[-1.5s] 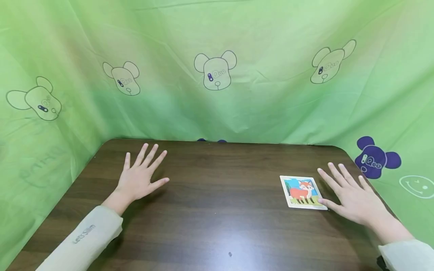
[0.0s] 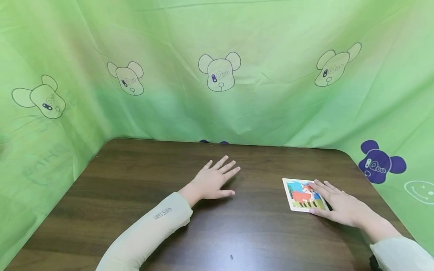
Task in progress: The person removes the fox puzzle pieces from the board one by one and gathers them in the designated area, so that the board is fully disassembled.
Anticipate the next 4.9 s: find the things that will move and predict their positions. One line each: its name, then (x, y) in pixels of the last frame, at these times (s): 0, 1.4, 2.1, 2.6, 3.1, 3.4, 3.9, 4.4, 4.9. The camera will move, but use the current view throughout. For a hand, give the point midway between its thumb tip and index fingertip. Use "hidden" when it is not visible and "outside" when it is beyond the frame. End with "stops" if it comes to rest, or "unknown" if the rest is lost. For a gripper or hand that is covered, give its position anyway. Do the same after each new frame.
wooden fox puzzle board: (305, 195) (297, 197) (293, 196) (287, 199) (283, 202) (279, 204) (267, 207) (259, 210) (249, 214)
blue-green corner puzzle piece: (293, 186) (287, 187) (283, 187) (277, 189) (273, 191) (269, 193) (259, 196) (251, 199) (240, 203)
blue puzzle piece with orange tab: (302, 187) (295, 188) (291, 188) (286, 190) (283, 192) (278, 194) (267, 197) (259, 200) (249, 203)
fox ear corner puzzle piece: (310, 188) (303, 189) (299, 189) (294, 191) (291, 194) (287, 196) (276, 199) (268, 201) (258, 205)
left hand: (249, 179) (293, 199) (289, 199) (283, 202) (279, 204) (274, 205) (263, 208) (254, 211) (244, 215)
right hand: (321, 196) (312, 198) (309, 199) (306, 201) (303, 204) (300, 207) (291, 211) (282, 214) (272, 218)

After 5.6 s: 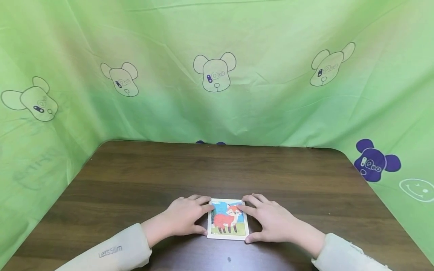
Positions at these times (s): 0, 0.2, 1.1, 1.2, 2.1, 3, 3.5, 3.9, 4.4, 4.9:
left hand: (224, 220) (221, 221) (216, 215) stops
right hand: (251, 222) (249, 224) (237, 209) (233, 208) (226, 210) (225, 209) (223, 211) (223, 210) (225, 206) (224, 205)

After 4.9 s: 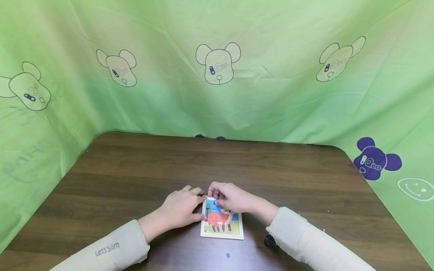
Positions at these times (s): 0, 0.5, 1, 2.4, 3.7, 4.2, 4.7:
blue-green corner puzzle piece: (212, 203) (214, 202) (227, 197) (251, 193) hidden (252, 191) (252, 191)
right hand: (224, 200) (227, 198) (239, 194) (263, 189) (236, 200) (232, 207) (232, 206)

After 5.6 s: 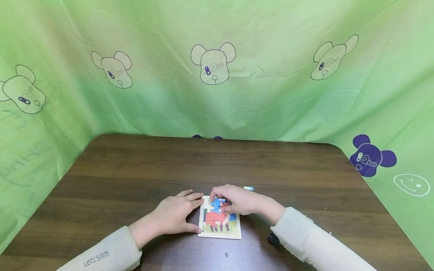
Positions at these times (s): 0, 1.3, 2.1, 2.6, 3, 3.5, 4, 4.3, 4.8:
blue puzzle piece with orange tab: (218, 203) (229, 199) (249, 192) (260, 192) (265, 191) stops
right hand: (229, 206) (239, 198) (259, 191) (271, 190) (275, 190) (276, 189) (278, 186) (274, 186) (252, 195)

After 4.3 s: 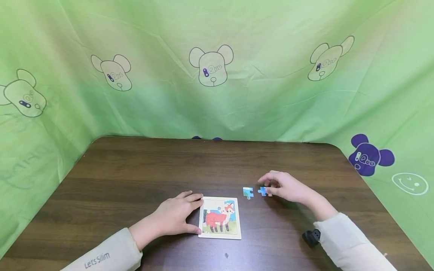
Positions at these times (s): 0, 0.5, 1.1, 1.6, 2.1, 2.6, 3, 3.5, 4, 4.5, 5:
fox ear corner puzzle piece: (230, 205) (230, 205) (230, 205) (230, 205) (230, 205) (229, 203) (229, 203) (230, 203) (236, 203) (248, 204) (261, 201)
right hand: (273, 187) (251, 195) (237, 205) (240, 210) (239, 210) (238, 205) (238, 203) (239, 202) (246, 202) (257, 202) (269, 198)

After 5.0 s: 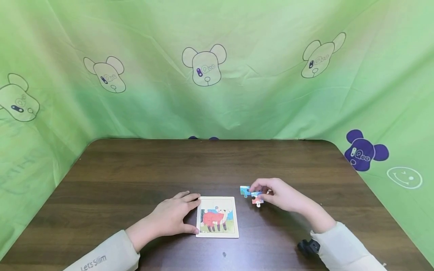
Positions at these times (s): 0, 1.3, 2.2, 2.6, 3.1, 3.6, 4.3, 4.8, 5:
fox ear corner puzzle piece: (257, 199) (279, 188) stops
right hand: (266, 195) (288, 185) (289, 184) (290, 184) (269, 187) (241, 194) (223, 210) (223, 214) (222, 215)

